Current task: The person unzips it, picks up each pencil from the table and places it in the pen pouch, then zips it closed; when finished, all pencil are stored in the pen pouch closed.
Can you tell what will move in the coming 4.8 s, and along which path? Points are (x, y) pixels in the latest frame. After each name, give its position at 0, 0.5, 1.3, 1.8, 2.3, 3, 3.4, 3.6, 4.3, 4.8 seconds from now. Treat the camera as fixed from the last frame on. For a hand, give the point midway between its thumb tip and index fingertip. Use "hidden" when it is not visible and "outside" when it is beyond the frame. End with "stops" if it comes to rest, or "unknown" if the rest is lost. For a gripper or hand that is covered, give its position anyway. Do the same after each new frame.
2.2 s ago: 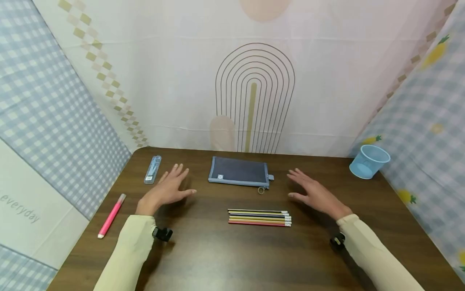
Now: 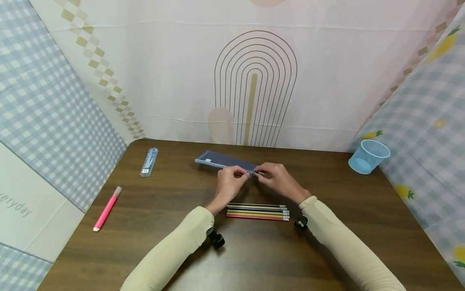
blue mesh zipper pen pouch: (227, 162) (227, 163) (244, 165) (246, 167) (246, 168) (246, 167) (244, 166) (245, 165) (252, 164) (248, 164)
black pencil: (256, 205) (256, 205) (256, 205) (256, 205) (256, 205) (254, 198) (252, 192) (245, 179) hidden hidden
left hand: (251, 174) (241, 168) (218, 170) (226, 164) (227, 162) (227, 162) (225, 160) (227, 160) (234, 164) (231, 161)
right hand: (257, 175) (259, 174) (277, 172) (274, 171) (260, 200) (261, 197) (252, 192) (249, 176) (242, 161) (245, 176)

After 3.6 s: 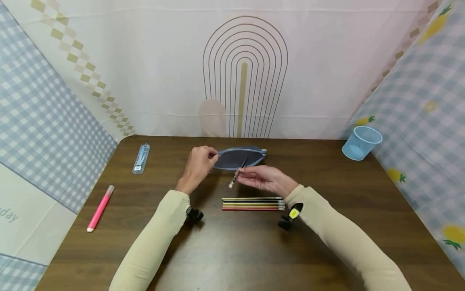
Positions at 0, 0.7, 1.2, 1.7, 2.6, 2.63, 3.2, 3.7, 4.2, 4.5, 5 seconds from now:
yellow pencil: (252, 198) (252, 198) (252, 198) (252, 198) (247, 180) (247, 180) (240, 163) (237, 157) (234, 155) stops
right hand: (243, 170) (235, 155) (239, 170) (257, 196) (251, 184) (250, 183) (243, 161) (236, 156) (233, 155) (232, 157) (237, 181)

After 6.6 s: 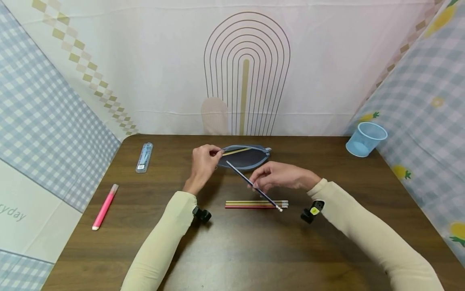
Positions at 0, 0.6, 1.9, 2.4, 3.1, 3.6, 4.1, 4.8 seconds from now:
dark blue pencil: (254, 186) (244, 164) (240, 151) hidden hidden hidden hidden hidden
yellow pencil: (256, 201) (256, 201) (256, 201) (256, 201) (255, 202) (254, 195) (250, 183) (245, 164)
right hand: (254, 186) (249, 160) (241, 153) (251, 194) (260, 200) (262, 193) (252, 186) (247, 161)

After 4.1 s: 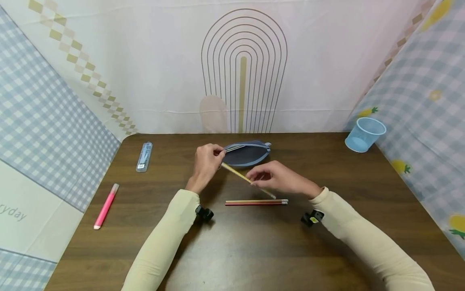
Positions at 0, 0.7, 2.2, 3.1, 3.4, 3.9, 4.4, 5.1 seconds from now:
yellow pencil: (248, 180) (244, 161) (237, 150) stops
yellow pencil: (256, 201) (256, 201) (256, 201) (256, 201) (255, 200) (254, 194) (251, 184) (242, 161)
right hand: (251, 183) (246, 158) (240, 159) (260, 200) (261, 199) (259, 196) (252, 182) (246, 158)

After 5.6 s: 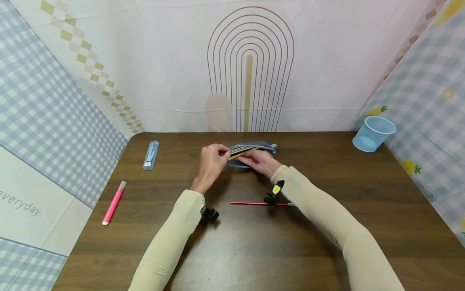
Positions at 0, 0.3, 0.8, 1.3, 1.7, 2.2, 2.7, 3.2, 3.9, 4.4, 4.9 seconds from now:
red pencil: (262, 204) (262, 204) (262, 204) (262, 204) (262, 204) (261, 202) (255, 184) (251, 164) (245, 154) stops
right hand: (244, 152) (243, 150) (243, 154) (246, 187) (263, 205) (265, 203) (255, 186) (254, 162) (244, 153) (243, 153) (248, 155)

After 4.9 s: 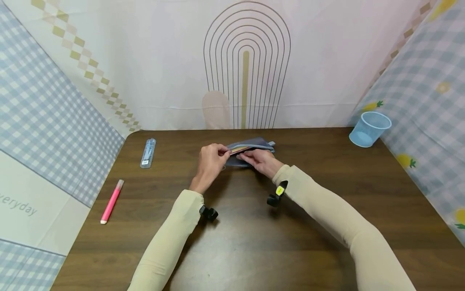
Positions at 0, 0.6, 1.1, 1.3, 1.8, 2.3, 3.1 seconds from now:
left hand: (231, 151) (228, 161) (221, 167) (222, 165) (223, 164) (222, 164) (215, 165)
right hand: (246, 152) (251, 162) (246, 163) (241, 167) (227, 172) (232, 163) (284, 161)

